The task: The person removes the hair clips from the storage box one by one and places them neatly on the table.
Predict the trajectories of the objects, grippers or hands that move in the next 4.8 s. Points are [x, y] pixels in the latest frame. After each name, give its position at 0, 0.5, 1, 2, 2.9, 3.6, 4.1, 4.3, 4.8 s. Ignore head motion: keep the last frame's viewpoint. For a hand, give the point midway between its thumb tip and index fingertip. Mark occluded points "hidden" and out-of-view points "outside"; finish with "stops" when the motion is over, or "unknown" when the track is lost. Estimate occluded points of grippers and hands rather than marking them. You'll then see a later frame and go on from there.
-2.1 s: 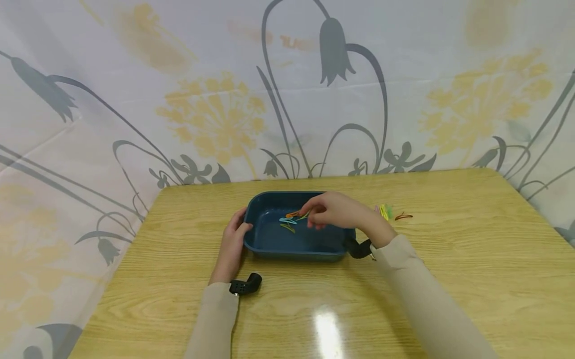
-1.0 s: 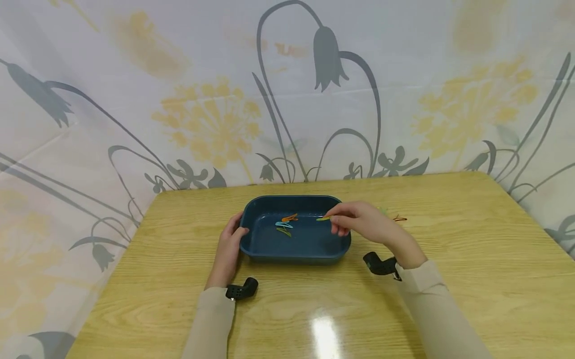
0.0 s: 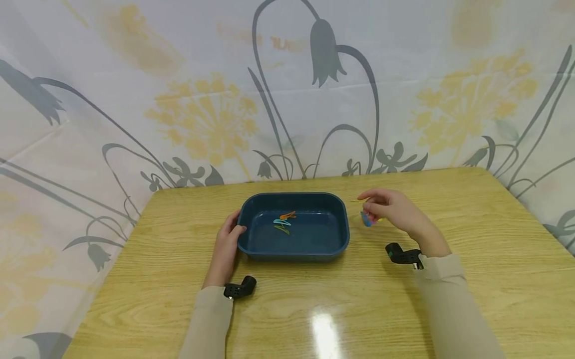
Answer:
yellow hair clip: [363, 199] [373, 202] [391, 202] [398, 207] [389, 211] stops
right hand: [363, 202] [380, 202] [396, 200] [404, 205] [395, 207] [396, 205] [402, 198] [401, 195] [390, 192]

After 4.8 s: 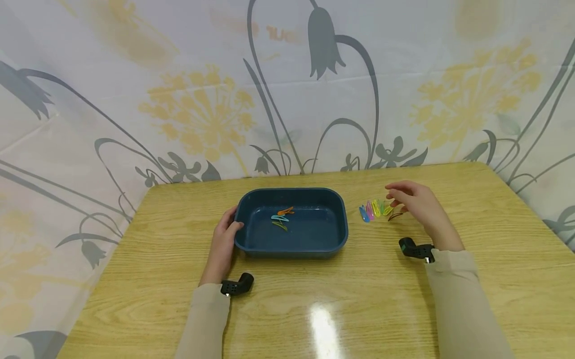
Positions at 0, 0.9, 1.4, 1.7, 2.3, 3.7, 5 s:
right hand: [390, 188] [363, 194] [351, 196] [340, 199] [320, 202] [284, 218] [286, 230]

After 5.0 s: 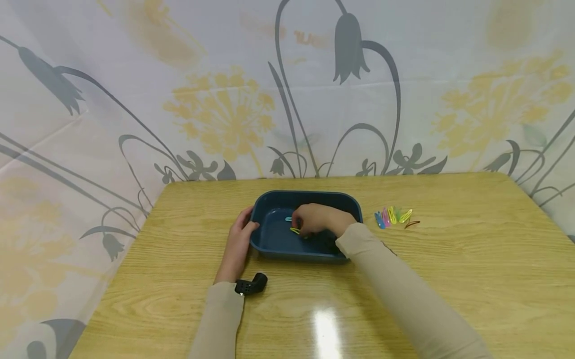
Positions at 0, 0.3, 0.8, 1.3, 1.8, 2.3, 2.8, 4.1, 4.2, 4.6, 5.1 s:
yellow hair clip: [296, 230] [298, 232] [303, 225] [310, 223] [316, 219] [328, 222] [336, 225] [349, 221] [350, 221] [357, 216] [370, 217]
right hand: [300, 233] [302, 232] [308, 228] [314, 225] [320, 221] [332, 224] [341, 224] [354, 222] [354, 222] [360, 219] [374, 218]

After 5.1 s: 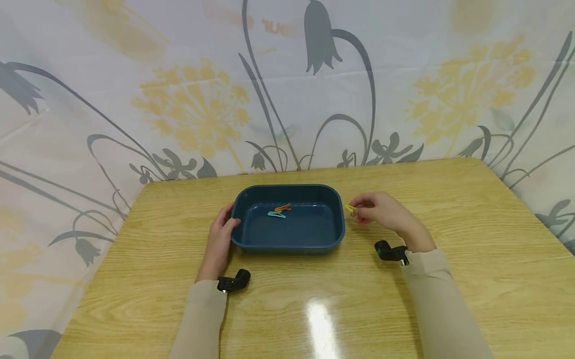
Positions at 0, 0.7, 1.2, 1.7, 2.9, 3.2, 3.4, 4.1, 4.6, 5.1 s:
yellow hair clip: [349, 207] [362, 205] [374, 203] [381, 206] [380, 209] [380, 210] [380, 210] hidden hidden hidden
right hand: [354, 209] [366, 205] [380, 202] [383, 205] [382, 212] [382, 212] [382, 211] [381, 202] [375, 198] [364, 198]

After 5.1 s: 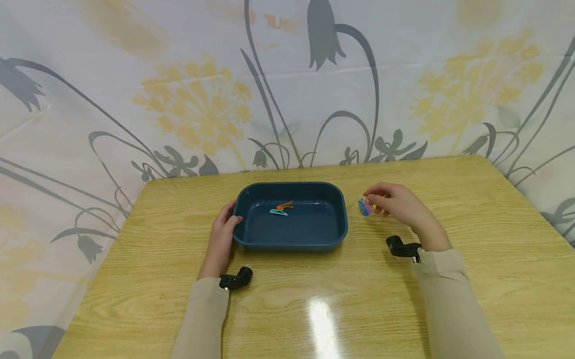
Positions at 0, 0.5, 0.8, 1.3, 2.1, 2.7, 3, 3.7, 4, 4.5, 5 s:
orange hair clip: [283, 206] [283, 206] [283, 206] [283, 206] [283, 206] [283, 206] [283, 206] [283, 206] [283, 208] [288, 215] [292, 216]
right hand: [367, 196] [355, 195] [347, 196] [331, 198] [307, 189] [294, 186] [292, 193] [283, 202] [285, 205] [291, 213] [298, 218]

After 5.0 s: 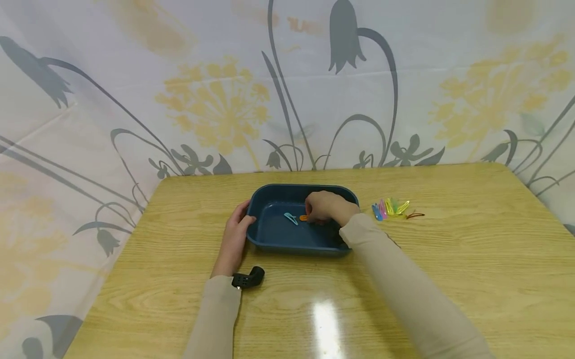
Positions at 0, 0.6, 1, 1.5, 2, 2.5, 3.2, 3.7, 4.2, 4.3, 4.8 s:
orange hair clip: [305, 217] [301, 213] [306, 206] [311, 208] [318, 213] [326, 209] [348, 208] [364, 209] [379, 207] [381, 207] [393, 210]
right hand: [311, 220] [307, 213] [311, 207] [315, 207] [323, 212] [331, 207] [352, 206] [368, 205] [384, 204] [387, 204] [399, 205]

